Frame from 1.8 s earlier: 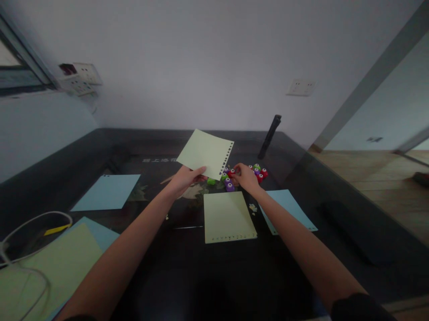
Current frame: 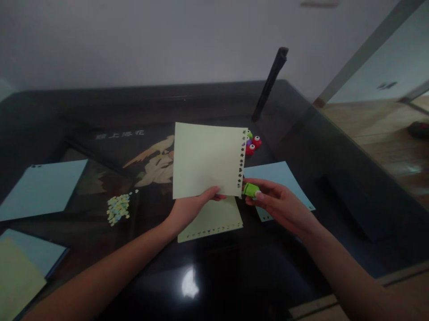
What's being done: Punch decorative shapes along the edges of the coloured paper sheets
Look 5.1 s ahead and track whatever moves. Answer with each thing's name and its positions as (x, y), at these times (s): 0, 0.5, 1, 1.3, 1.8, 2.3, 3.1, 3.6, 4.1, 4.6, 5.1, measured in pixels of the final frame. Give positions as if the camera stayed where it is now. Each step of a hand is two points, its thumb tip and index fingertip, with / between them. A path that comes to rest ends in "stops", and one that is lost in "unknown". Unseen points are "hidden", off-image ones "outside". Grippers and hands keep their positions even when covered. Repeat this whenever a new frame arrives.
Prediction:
small green craft punch: (251, 190) (250, 196) (247, 197) (244, 198) stops
right hand: (253, 195)/(245, 182) (248, 200)/(243, 188) (243, 205)/(242, 190) (241, 205)/(240, 190) (249, 186)/(240, 189) (241, 201)/(239, 189) stops

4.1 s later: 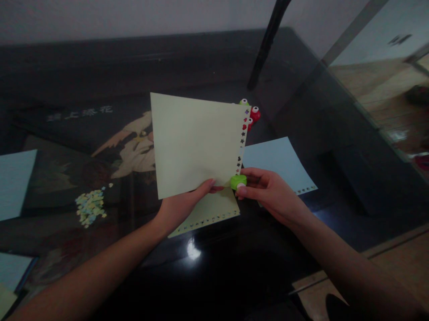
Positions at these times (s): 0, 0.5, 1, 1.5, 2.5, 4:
pale green punched paper sheet: (199, 144) (199, 144) (199, 144) (200, 144) (200, 147) (186, 140)
small green craft punch: (238, 182) (238, 183) (238, 183) (239, 183) (243, 178) (246, 190)
left hand: (212, 180)/(214, 187) (212, 179)/(215, 187) (212, 180)/(215, 188) (212, 179)/(213, 188) (217, 185)/(220, 185) (204, 170)/(218, 183)
right hand: (235, 191)/(234, 175) (234, 191)/(236, 176) (235, 191)/(236, 176) (233, 191)/(235, 176) (237, 186)/(239, 174) (245, 198)/(235, 185)

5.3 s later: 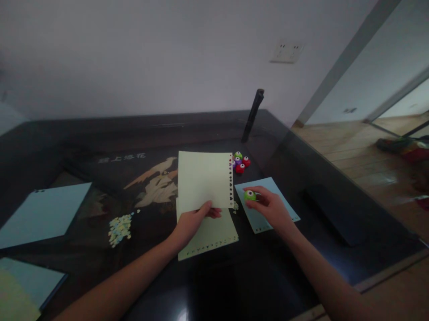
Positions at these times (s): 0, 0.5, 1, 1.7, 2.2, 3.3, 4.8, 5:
pale green punched paper sheet: (206, 180) (213, 187) (192, 180) (235, 194) (245, 203) (268, 201) stops
small green craft punch: (249, 196) (253, 168) (251, 169) stops
left hand: (213, 201)/(218, 213) (215, 206)/(219, 209) (191, 201)/(192, 198) (220, 210)/(223, 210) (220, 200)/(222, 198) (241, 186)/(245, 183) stops
right hand: (246, 200)/(243, 191) (249, 169)/(250, 165) unknown

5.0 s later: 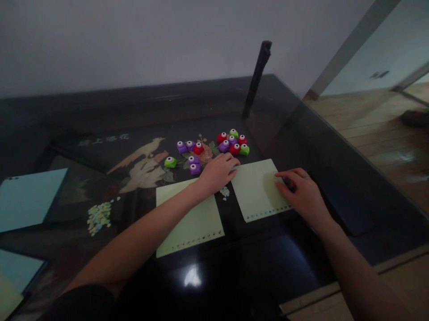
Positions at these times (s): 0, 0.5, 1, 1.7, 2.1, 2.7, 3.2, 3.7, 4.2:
pale green punched paper sheet: (260, 190) (247, 198) stops
pale green punched paper sheet: (190, 218) (190, 218) (190, 218) (190, 218) (188, 213) (185, 214) (181, 210) (184, 199) (186, 201)
left hand: (236, 170)/(240, 166) (185, 180)/(191, 178) (173, 197)/(172, 180) (173, 200)/(173, 184) (172, 199)/(171, 187) (167, 193)/(168, 191) (163, 190)/(164, 186) (163, 187)/(168, 180) (165, 188)/(171, 186)
right hand: (278, 183)/(276, 177) (271, 184)/(268, 182) (210, 186)/(208, 173) (208, 190)/(208, 179) (208, 189)/(209, 181) (210, 186)/(212, 184) (204, 194)/(203, 187) (207, 185)/(205, 178) (205, 193)/(205, 187)

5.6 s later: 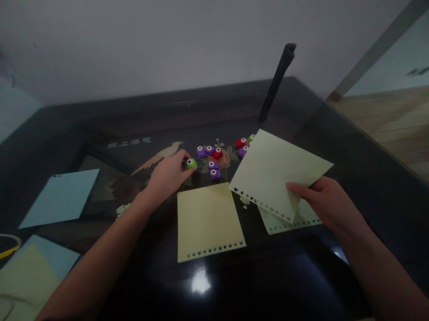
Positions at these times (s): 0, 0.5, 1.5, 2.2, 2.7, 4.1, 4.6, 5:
pale green punched paper sheet: (278, 174) (290, 167) (292, 166) (290, 168) (287, 169) stops
small green craft punch: (192, 164) (227, 183) (233, 191) stops
left hand: (195, 168)/(191, 162) (232, 194)/(233, 181) (241, 204)/(237, 192) (241, 205)/(235, 193) (240, 203)/(238, 192) stops
right hand: (286, 183)/(286, 181) (295, 176)/(294, 174) (294, 179)/(296, 184) (294, 182)/(295, 179) (291, 182)/(293, 180) (292, 182)/(296, 188) (292, 182)/(299, 193) (292, 181)/(296, 189)

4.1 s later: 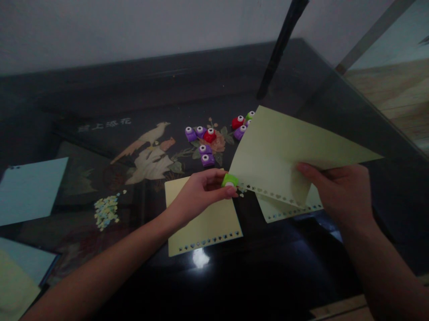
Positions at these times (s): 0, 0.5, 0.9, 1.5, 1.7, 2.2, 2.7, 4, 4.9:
right hand: (295, 167)/(298, 173) (296, 167)/(302, 178) (295, 166)/(298, 174) (295, 167)/(301, 178) (296, 167)/(300, 176) (295, 167)/(298, 173) (295, 168)/(303, 181) (294, 167)/(305, 183) (295, 167)/(300, 178)

